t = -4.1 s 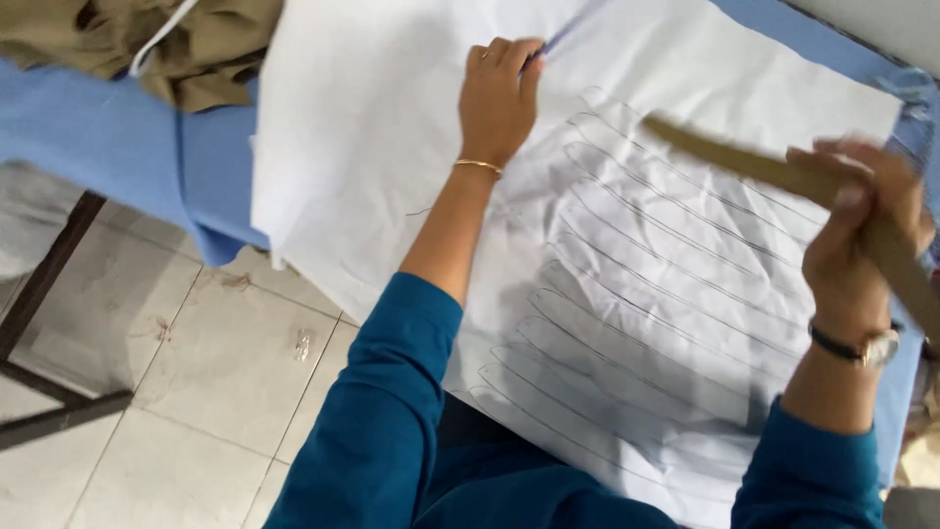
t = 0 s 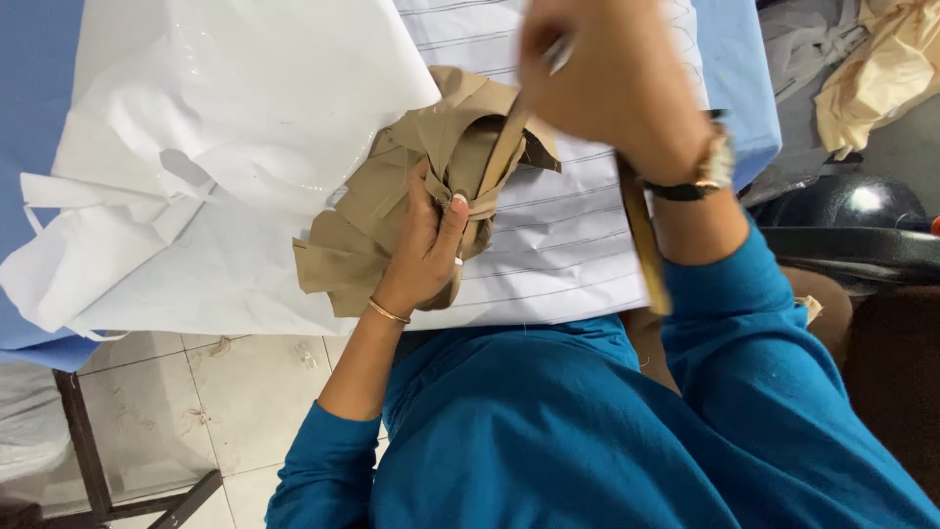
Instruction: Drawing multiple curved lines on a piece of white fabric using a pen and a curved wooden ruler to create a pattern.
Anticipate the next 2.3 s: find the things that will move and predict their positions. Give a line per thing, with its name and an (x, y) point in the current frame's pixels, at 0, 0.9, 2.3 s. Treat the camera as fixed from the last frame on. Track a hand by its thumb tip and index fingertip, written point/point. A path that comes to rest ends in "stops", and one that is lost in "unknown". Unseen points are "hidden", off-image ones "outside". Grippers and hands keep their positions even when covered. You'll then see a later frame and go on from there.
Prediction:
bundle of khaki fabric pieces: (419, 191) (513, 171) (832, 355)
left hand: (458, 200)/(442, 156) (464, 245)/(480, 162) unknown
right hand: (527, 84)/(508, 100) (522, 312)/(570, 195) (765, 359)/(826, 356)

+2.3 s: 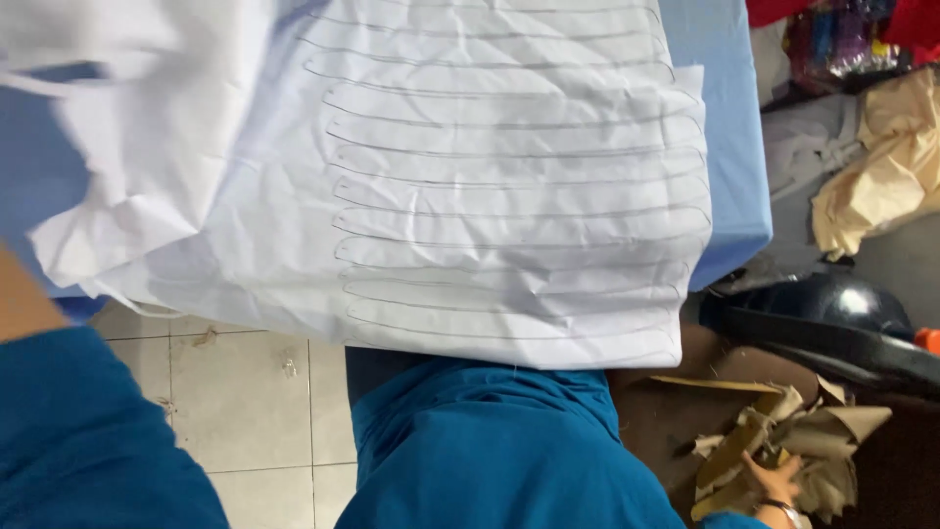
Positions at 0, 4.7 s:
white fabric with drawn curved lines: (441, 191) (411, 208)

